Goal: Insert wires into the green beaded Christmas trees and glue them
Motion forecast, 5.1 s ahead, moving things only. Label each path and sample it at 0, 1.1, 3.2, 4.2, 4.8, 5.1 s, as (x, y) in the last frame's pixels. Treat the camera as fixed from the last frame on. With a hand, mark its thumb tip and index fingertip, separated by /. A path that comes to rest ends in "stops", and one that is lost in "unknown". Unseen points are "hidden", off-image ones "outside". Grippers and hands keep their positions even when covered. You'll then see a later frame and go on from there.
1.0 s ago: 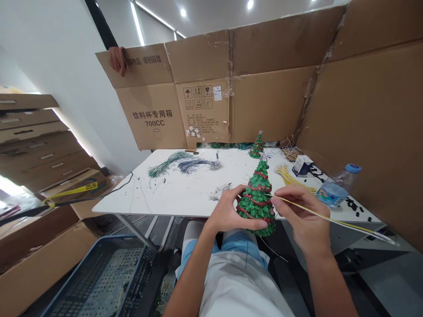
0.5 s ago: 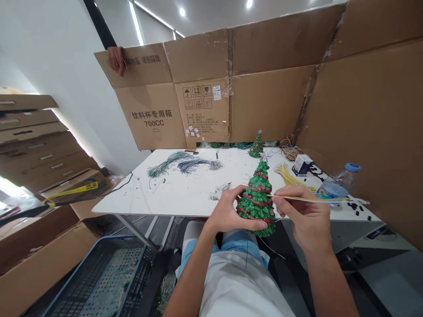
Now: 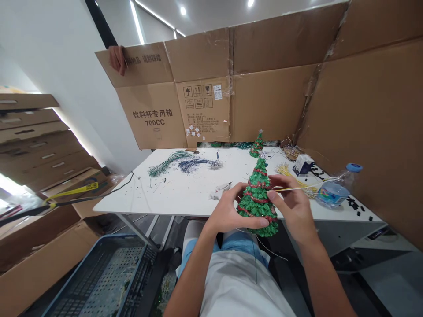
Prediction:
green Christmas tree with red garland: (258, 199) (276, 198) (279, 200) (282, 200) (282, 199) (287, 198)
yellow and white wire: (307, 188) hidden (345, 206) (354, 207) (334, 197) (271, 209)
left hand: (272, 225)/(259, 191) (273, 208)/(277, 204) (270, 211)/(277, 204) (272, 209)/(277, 208) (272, 208)/(268, 218) (264, 206)/(259, 218)
right hand: (268, 191)/(269, 181) (286, 185)/(276, 184) (299, 189)/(286, 186) (303, 187)/(282, 180) (303, 187)/(284, 181) (311, 187)/(291, 181)

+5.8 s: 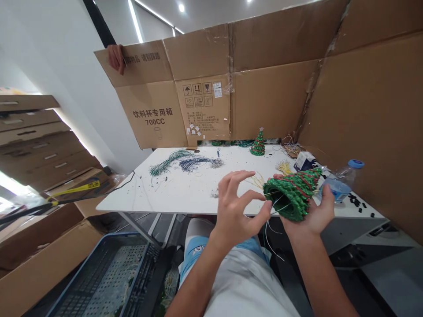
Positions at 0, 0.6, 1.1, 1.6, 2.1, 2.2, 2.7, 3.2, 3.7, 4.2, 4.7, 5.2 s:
green Christmas tree with red garland: (292, 193) (281, 204) (278, 205) stops
left hand: (266, 202)/(264, 203) (278, 212)/(281, 210) (275, 209)/(276, 197) (277, 209)/(273, 202) (272, 207)/(268, 194) (271, 208)/(264, 193) (282, 214)/(268, 196) (275, 211)/(261, 193) (271, 206)/(263, 193) (279, 214)/(269, 200) (272, 210)/(269, 203) (281, 218)/(268, 200)
right hand: (328, 185)/(295, 174) (311, 191)/(290, 183) (310, 193)/(285, 180) unknown

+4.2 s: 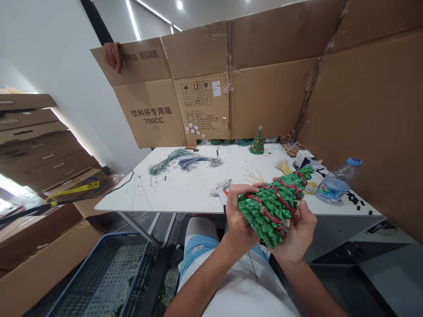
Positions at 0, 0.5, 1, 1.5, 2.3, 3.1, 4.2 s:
left hand: (276, 214)/(266, 200) (269, 210)/(266, 203) (277, 218)/(264, 200) (275, 220)/(265, 202) (284, 228)/(266, 203) stops
right hand: (302, 195)/(283, 177) (303, 192)/(280, 182) (304, 193)/(286, 181) (304, 194)/(284, 182) (300, 196)/(283, 184) (298, 204)/(291, 187) unknown

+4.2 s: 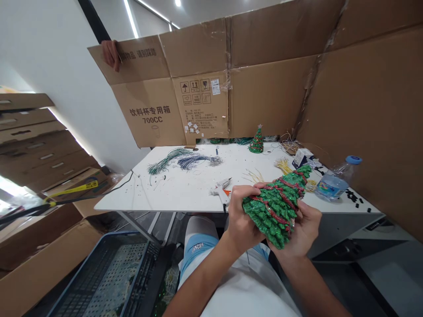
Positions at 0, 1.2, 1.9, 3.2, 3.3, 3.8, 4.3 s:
green Christmas tree with red garland: (276, 205) (273, 204) (274, 203) (272, 202) (273, 202) (271, 201) (269, 199)
left hand: (286, 225)/(269, 204) (270, 213)/(268, 205) (279, 218)/(268, 200) unknown

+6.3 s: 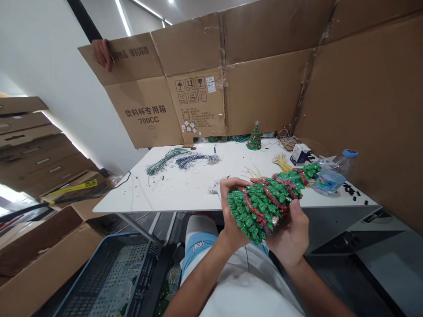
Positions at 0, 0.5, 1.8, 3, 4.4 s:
left hand: (256, 198)/(248, 189) (252, 200)/(246, 190) (267, 205)/(262, 195) (270, 212)/(267, 209) (267, 211)/(276, 206)
right hand: (289, 194)/(277, 176) (290, 189)/(272, 176) (290, 184)/(270, 175) (295, 191)/(275, 180) (286, 181)/(281, 178)

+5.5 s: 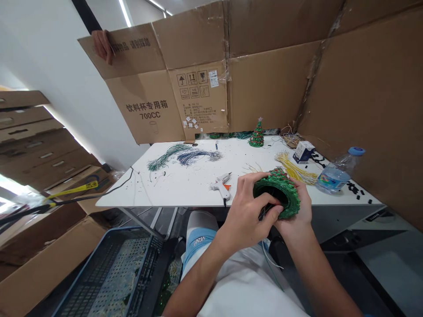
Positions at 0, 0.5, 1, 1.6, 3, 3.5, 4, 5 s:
green Christmas tree with red garland: (277, 194) (273, 196) (275, 194) (275, 192) (265, 196) (266, 197) (266, 194) (269, 193)
short dark green scrap: hidden hidden hidden (233, 175) (178, 189) stops
left hand: (281, 208)/(281, 209) (282, 207)/(284, 206) (276, 204)/(280, 205) (235, 177)/(237, 180) (270, 199)/(271, 199) (270, 200)/(271, 205) (269, 203)/(270, 205) (268, 210)/(272, 211)

